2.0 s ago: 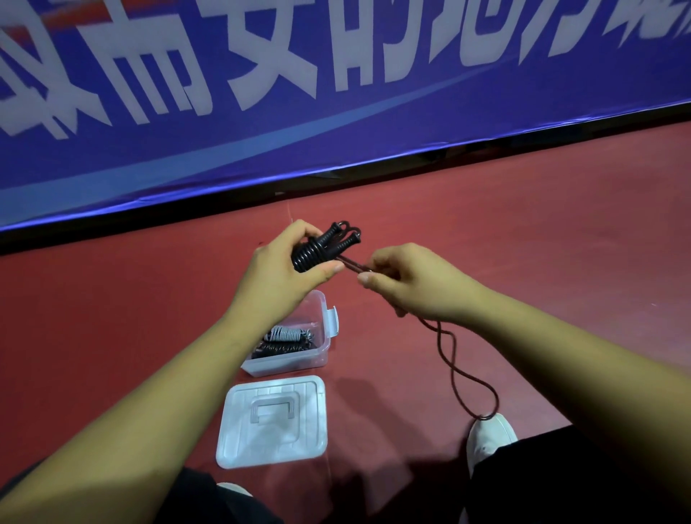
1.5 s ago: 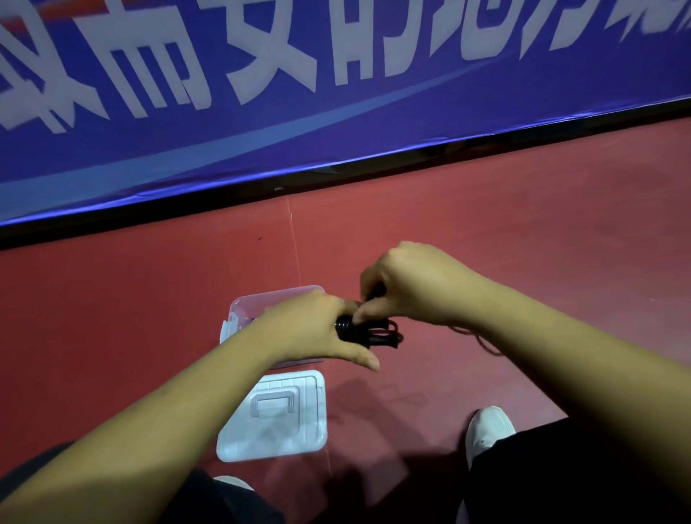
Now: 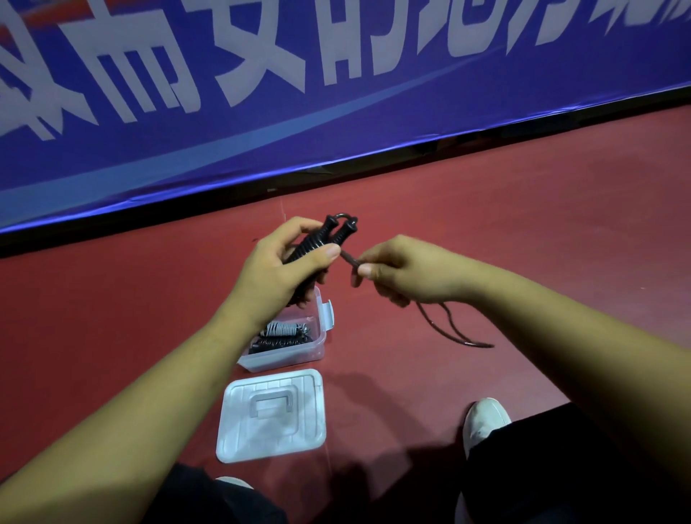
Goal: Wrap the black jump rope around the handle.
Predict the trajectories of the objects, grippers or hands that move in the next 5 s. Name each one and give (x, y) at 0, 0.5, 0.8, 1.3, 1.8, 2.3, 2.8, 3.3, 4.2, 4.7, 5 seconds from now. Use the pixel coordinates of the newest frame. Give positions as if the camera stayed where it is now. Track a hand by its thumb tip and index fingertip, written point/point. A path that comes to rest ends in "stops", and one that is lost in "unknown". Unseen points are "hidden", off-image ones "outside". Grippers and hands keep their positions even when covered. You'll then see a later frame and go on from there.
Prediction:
black jump rope: (304, 257) (300, 253) (332, 291) (335, 292) (307, 275) (314, 266) (360, 305) (331, 284) (320, 258) (353, 302) (347, 301)
left hand: (339, 250)/(335, 236) (331, 259)/(311, 242) (351, 303)/(339, 283) (368, 295)/(373, 291) (335, 234)/(332, 230) (339, 277)/(334, 255) (395, 318)/(370, 315) (359, 247)/(368, 221) (350, 266)/(343, 236) (381, 327)/(364, 306) (393, 296)/(366, 309)
right hand: (360, 265)/(362, 284) (361, 280)/(363, 292) (360, 282)/(366, 288) (360, 259)/(363, 264) (369, 248)/(372, 268) (351, 281)/(373, 288) (360, 256)/(382, 264) (362, 230)/(377, 258) (372, 270)/(391, 274) (371, 282)/(375, 287) (369, 260)/(375, 268)

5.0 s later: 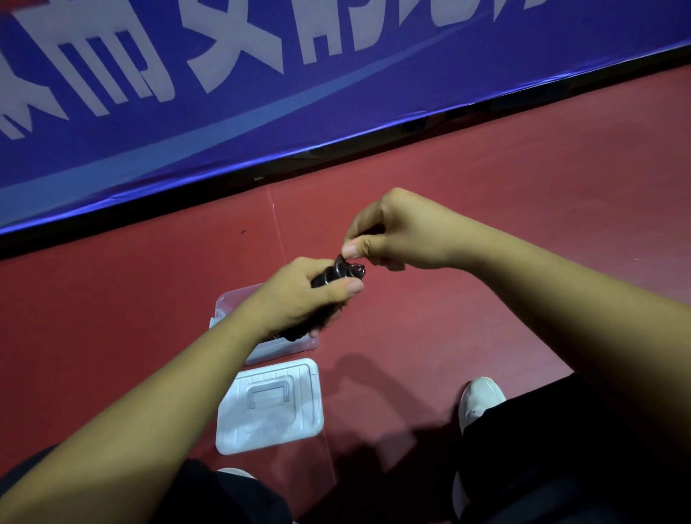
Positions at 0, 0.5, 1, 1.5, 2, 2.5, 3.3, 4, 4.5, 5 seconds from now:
black jump rope: (323, 294) (326, 295) (331, 289) (324, 291) (327, 302) (315, 304) (319, 301) (302, 290) (309, 286) (313, 283)
left hand: (371, 286)/(344, 301) (332, 238)/(357, 281) (342, 241)/(350, 227) (327, 231)/(361, 243) (350, 247)/(360, 284) (340, 251)/(347, 291) (328, 242)/(358, 272) (310, 233)/(343, 252) (308, 223)/(345, 234) (316, 224)/(336, 228)
right hand: (344, 249)/(352, 258) (344, 218)/(353, 250) (364, 211)/(373, 228) (349, 234)/(337, 225) (359, 252)/(363, 248) (352, 249)/(355, 248) (356, 245)/(347, 231) (351, 250)/(346, 247) (347, 215)/(352, 228) (349, 209)/(347, 216)

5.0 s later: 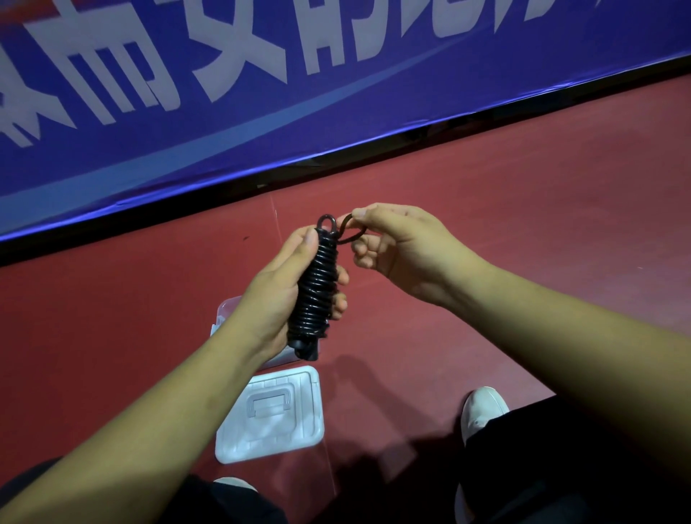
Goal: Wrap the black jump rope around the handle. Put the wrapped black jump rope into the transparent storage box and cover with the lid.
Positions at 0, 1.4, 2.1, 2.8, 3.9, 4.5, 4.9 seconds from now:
black jump rope: (314, 292) (312, 302) (312, 303) (283, 255) (264, 311) stops
left hand: (318, 233)/(337, 237) (326, 237)/(345, 263) (315, 232)/(347, 271) (274, 283)/(265, 264) (246, 319)/(246, 301) (216, 381)/(215, 382) (246, 397)/(224, 410)
right hand: (351, 218)/(348, 225) (341, 247)/(341, 250) (333, 247)/(329, 243) (322, 230)/(327, 228) (293, 313)/(285, 303) (301, 365)/(306, 368) (297, 389)/(308, 396)

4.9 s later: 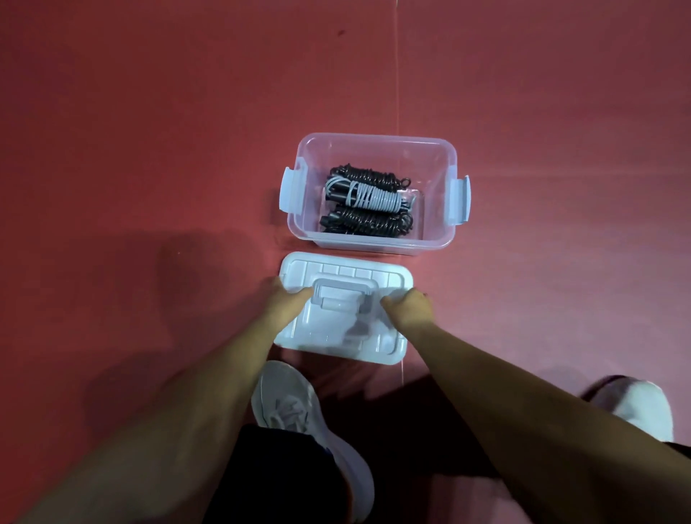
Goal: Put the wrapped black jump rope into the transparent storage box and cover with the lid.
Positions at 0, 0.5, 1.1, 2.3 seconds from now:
white storage box lid with handle: (342, 308) (353, 307) (352, 213) (372, 198)
left hand: (318, 285)/(283, 285) (307, 311)/(288, 298) (287, 232)/(245, 198) (314, 201)/(307, 186)
right hand: (387, 297)/(395, 307) (404, 298)/(422, 303) (453, 220)/(476, 191) (452, 196)/(462, 199)

